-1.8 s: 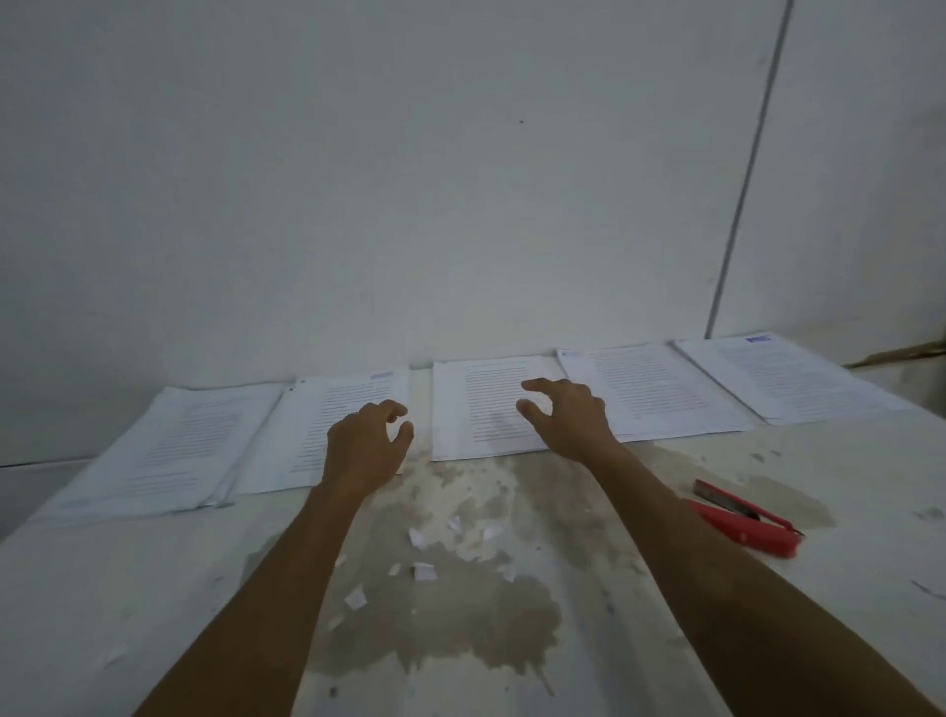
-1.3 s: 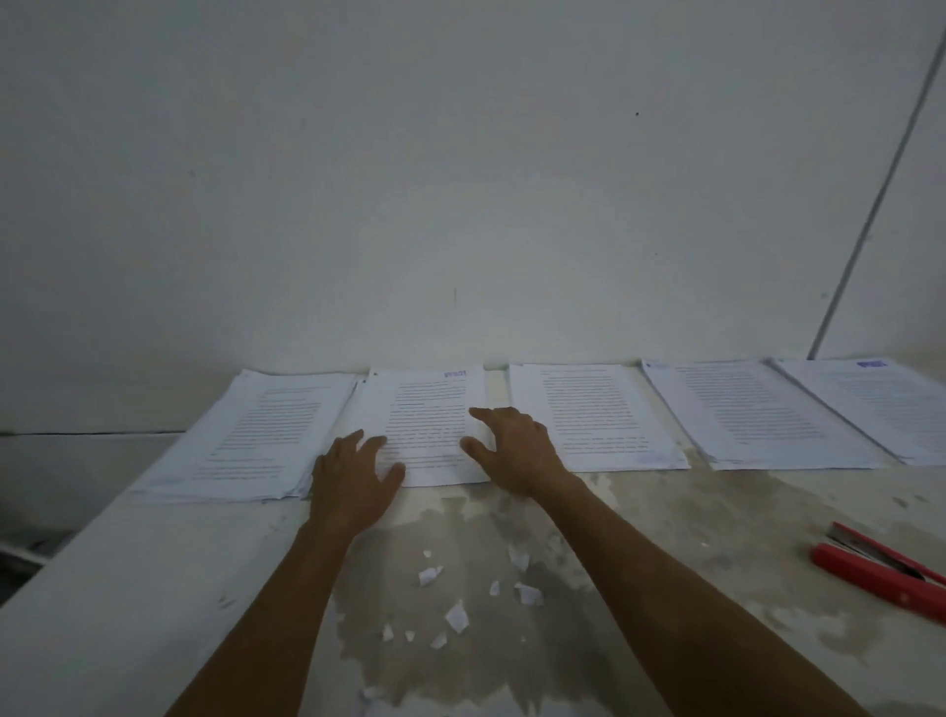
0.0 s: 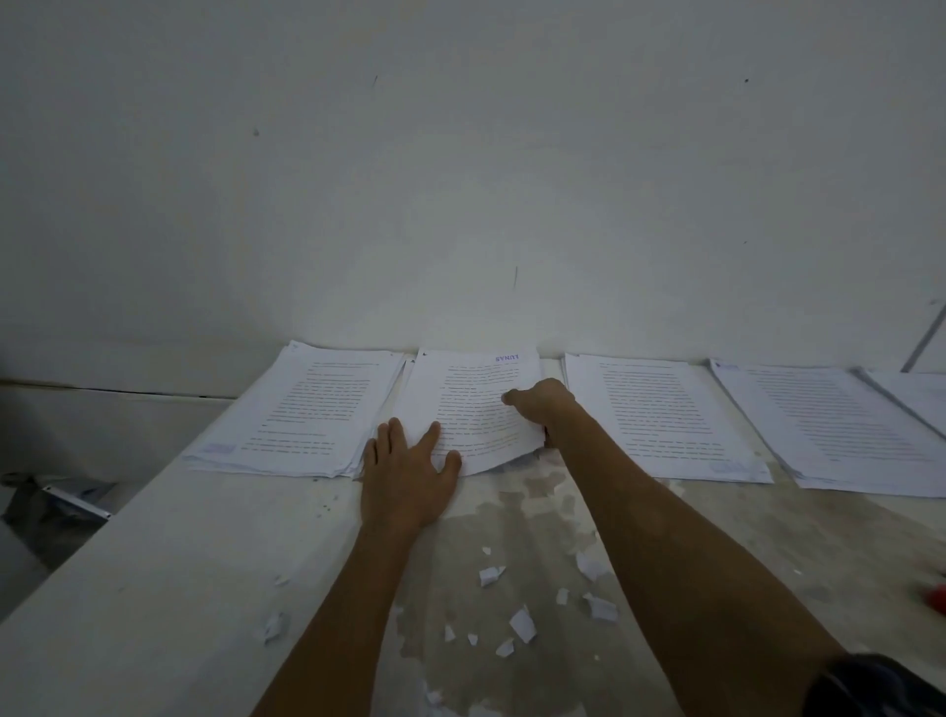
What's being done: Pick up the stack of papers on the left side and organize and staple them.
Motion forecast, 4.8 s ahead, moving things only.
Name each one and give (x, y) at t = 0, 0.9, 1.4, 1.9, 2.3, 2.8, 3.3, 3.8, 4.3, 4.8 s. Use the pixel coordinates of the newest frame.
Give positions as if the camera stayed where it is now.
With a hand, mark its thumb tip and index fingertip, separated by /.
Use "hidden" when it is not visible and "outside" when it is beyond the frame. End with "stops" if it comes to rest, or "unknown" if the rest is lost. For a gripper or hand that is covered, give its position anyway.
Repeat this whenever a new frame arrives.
paper stack with blue stamp at top: (470, 409) (546, 344) (682, 401) (697, 408) (709, 421) (734, 440) (771, 421) (785, 416) (781, 439) (777, 462)
left hand: (456, 447)/(431, 414) (470, 334)/(450, 325) (604, 368)/(593, 359) (621, 353)/(608, 354) (641, 287)/(626, 270) outside outside outside outside outside
right hand: (502, 393)/(523, 400) (624, 365)/(628, 337) (790, 402)/(794, 378) (835, 396)/(820, 388) (886, 340)/(863, 332) (927, 297)/(898, 273) outside outside outside outside

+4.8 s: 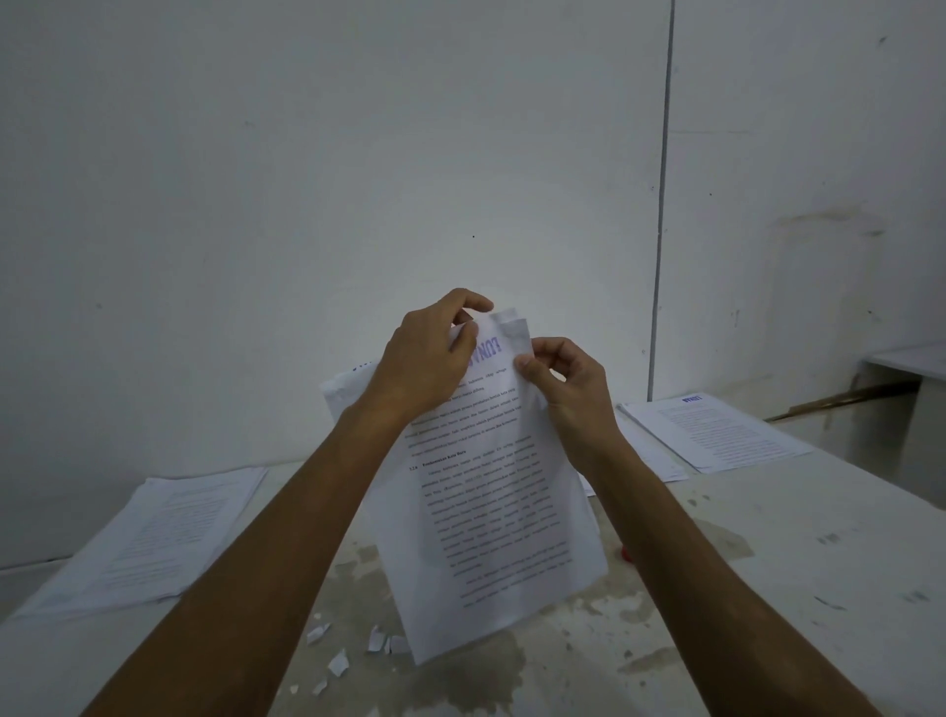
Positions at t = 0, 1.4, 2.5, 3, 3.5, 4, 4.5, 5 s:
paper stack with blue stamp at top: (470, 482) (467, 476) (476, 471) (491, 474) (485, 463) (493, 479) (495, 469) (486, 481)
left hand: (474, 318)/(486, 306) (494, 328)/(496, 330) (461, 336)/(445, 304) (419, 377)/(413, 377) (395, 381)/(405, 410) (387, 375)/(396, 408) (389, 382)/(401, 414) (404, 379)/(401, 382)
right hand: (519, 349)/(521, 349) (523, 346)/(521, 338) (551, 343)/(537, 348) (549, 356)/(544, 366) (575, 360)/(560, 371) (572, 360)/(565, 381) (573, 355)/(581, 335) (558, 357)/(575, 337)

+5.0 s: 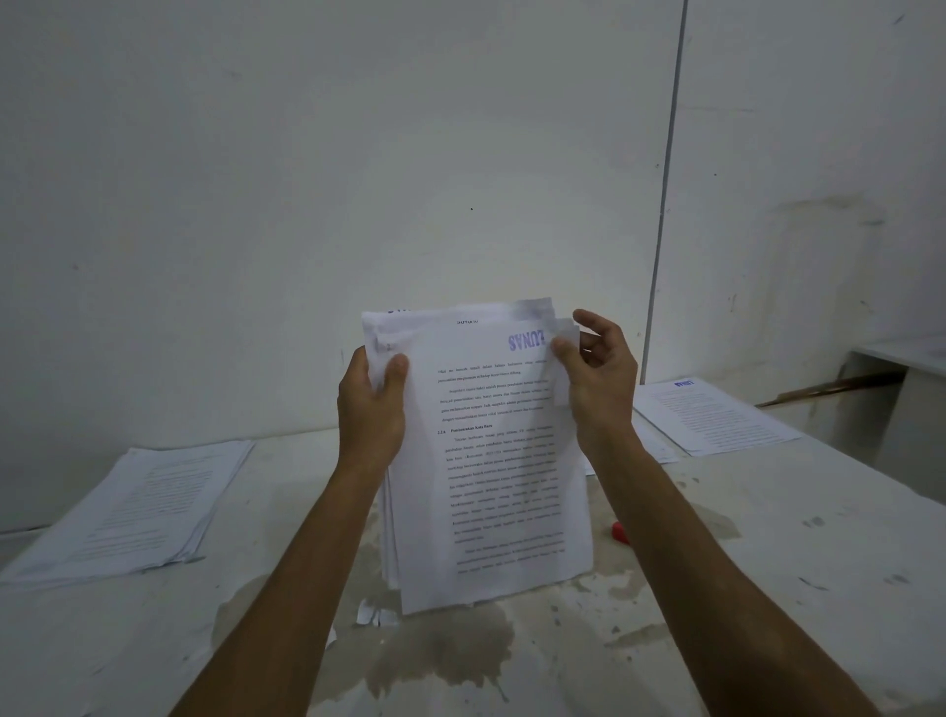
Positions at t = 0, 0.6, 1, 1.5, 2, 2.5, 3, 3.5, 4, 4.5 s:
paper stack with blue stamp at top: (480, 458) (481, 459) (478, 442) (479, 440) (476, 427) (497, 434) (478, 426) (484, 464) (482, 427) (482, 459)
red stapler: (621, 532) (621, 532) (621, 532) (621, 532) (621, 532) (621, 532) (621, 532) (621, 532) (621, 532) (657, 534)
left hand: (399, 352)/(395, 355) (397, 354)/(390, 353) (401, 357)/(397, 345) (393, 355)/(399, 350) (511, 283)/(510, 265) (529, 284)/(526, 296) (538, 274)/(541, 278) (537, 343)/(545, 344) (554, 283)/(549, 288) (553, 319)/(534, 330)
right hand: (558, 334)/(576, 314) (566, 335)/(562, 325) (561, 323)/(562, 307) (564, 316)/(566, 299) (544, 301)/(542, 286) (564, 291)/(567, 282) (571, 289)/(550, 291) (569, 369)/(553, 377) (576, 326)/(562, 336) (633, 536)/(637, 492)

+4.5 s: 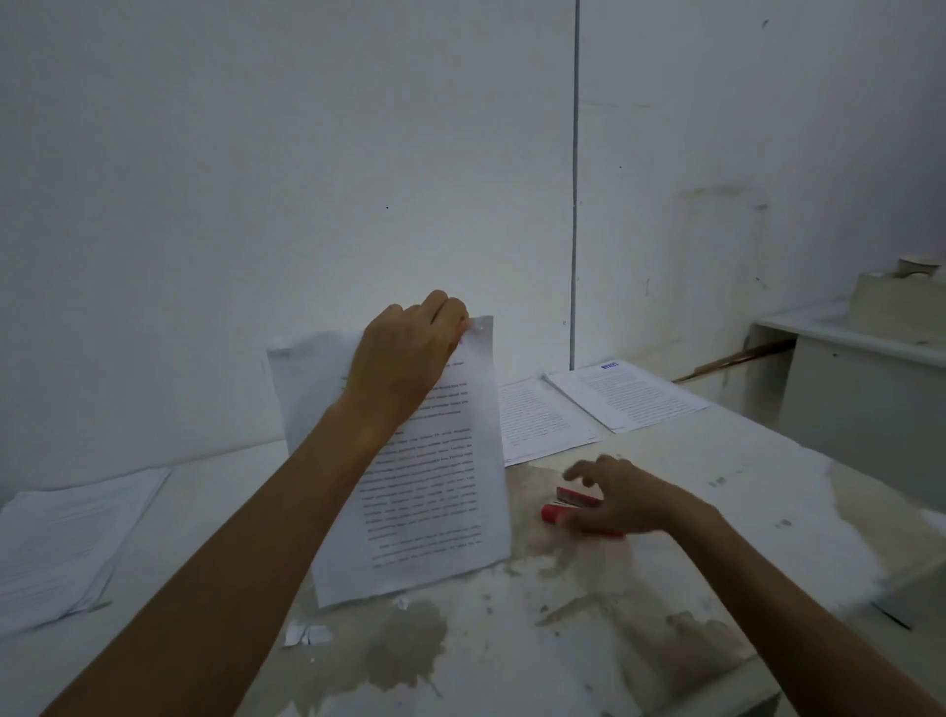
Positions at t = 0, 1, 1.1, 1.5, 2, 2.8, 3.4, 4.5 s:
red stapler: (579, 512) (551, 330) (544, 329) (520, 322) (514, 319) (515, 323) (513, 329) (557, 514)
left hand: (459, 315)/(442, 328) (465, 322)/(457, 320) (465, 324)/(458, 321) (467, 330)/(459, 320) (468, 325)/(457, 319) (477, 323)/(467, 321) (475, 321)/(464, 323) (449, 310)/(445, 320)
right hand: (558, 517)/(562, 474) (533, 358)/(522, 299) (528, 356)/(513, 295) (498, 351)/(486, 295) (494, 343)/(481, 305) (501, 347)/(501, 315) (495, 349)/(498, 314) (509, 451)/(517, 435)

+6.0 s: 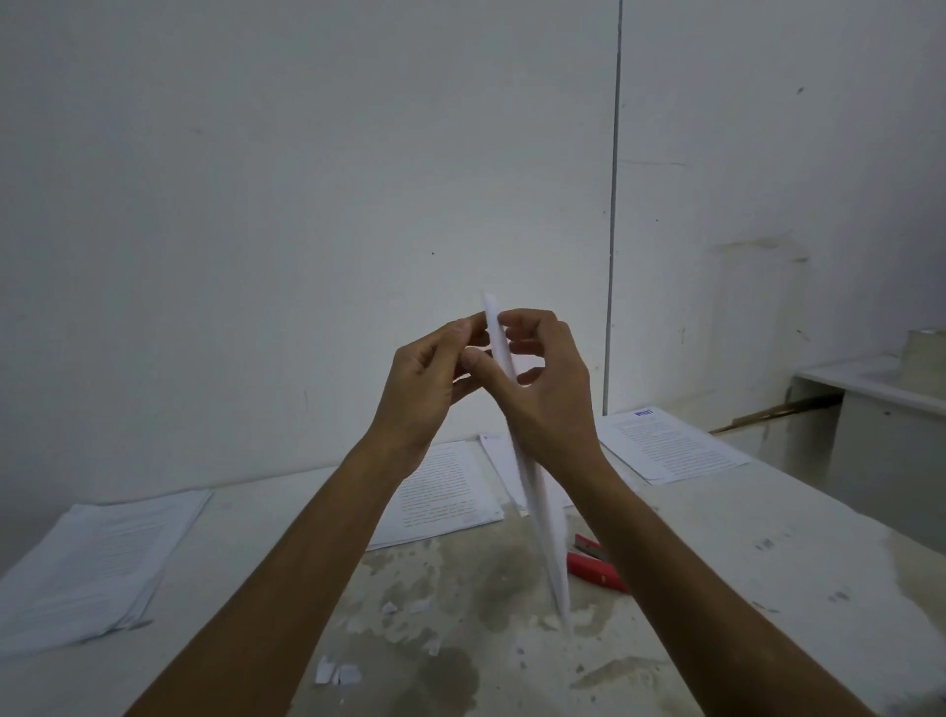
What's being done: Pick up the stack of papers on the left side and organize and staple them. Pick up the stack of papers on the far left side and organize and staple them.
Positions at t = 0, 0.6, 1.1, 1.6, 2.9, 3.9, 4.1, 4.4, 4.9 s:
paper stack with blue stamp at top: (529, 466) (421, 455) (296, 440) (231, 516) (246, 532) (248, 540) stops
paper stack with faint stamp at bottom: (96, 569) (96, 569) (96, 569) (96, 569) (96, 569) (118, 563) stops
left hand: (462, 320)/(491, 310) (352, 389)/(303, 376) (197, 450)/(191, 437) (159, 533)/(147, 522) (200, 549)/(193, 535) outside outside outside outside/(0, 601)
right hand: (470, 349)/(500, 321) (505, 337)/(497, 330) (385, 431)/(376, 430) (312, 487)/(309, 481) (293, 519)/(308, 504) (70, 622)/(131, 561) (68, 624)/(131, 560) stops

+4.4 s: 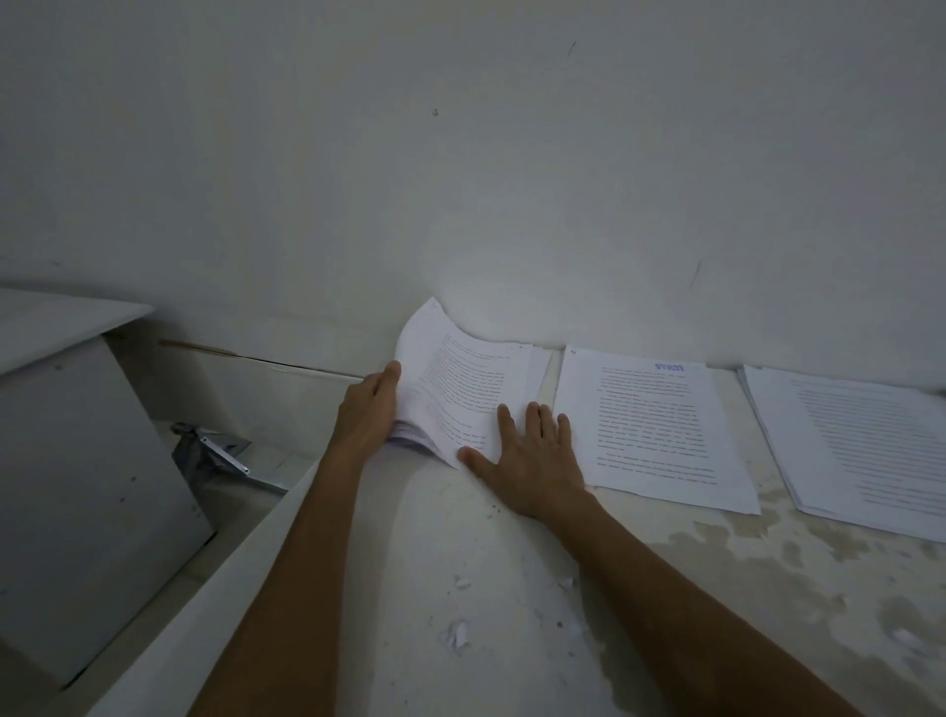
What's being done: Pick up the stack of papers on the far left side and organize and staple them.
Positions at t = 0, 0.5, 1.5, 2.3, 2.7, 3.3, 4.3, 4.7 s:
paper stack with faint stamp at bottom: (461, 387) (466, 388) (423, 363) (668, 323) outside outside outside outside
left hand: (391, 363)/(393, 379) (388, 353)/(406, 397) (400, 361)/(406, 345) (558, 382)/(560, 343) (831, 330)/(807, 294) outside outside outside
right hand: (463, 447)/(504, 400) (463, 445)/(505, 399) (490, 404)/(512, 382) (773, 343)/(772, 301) outside outside outside outside

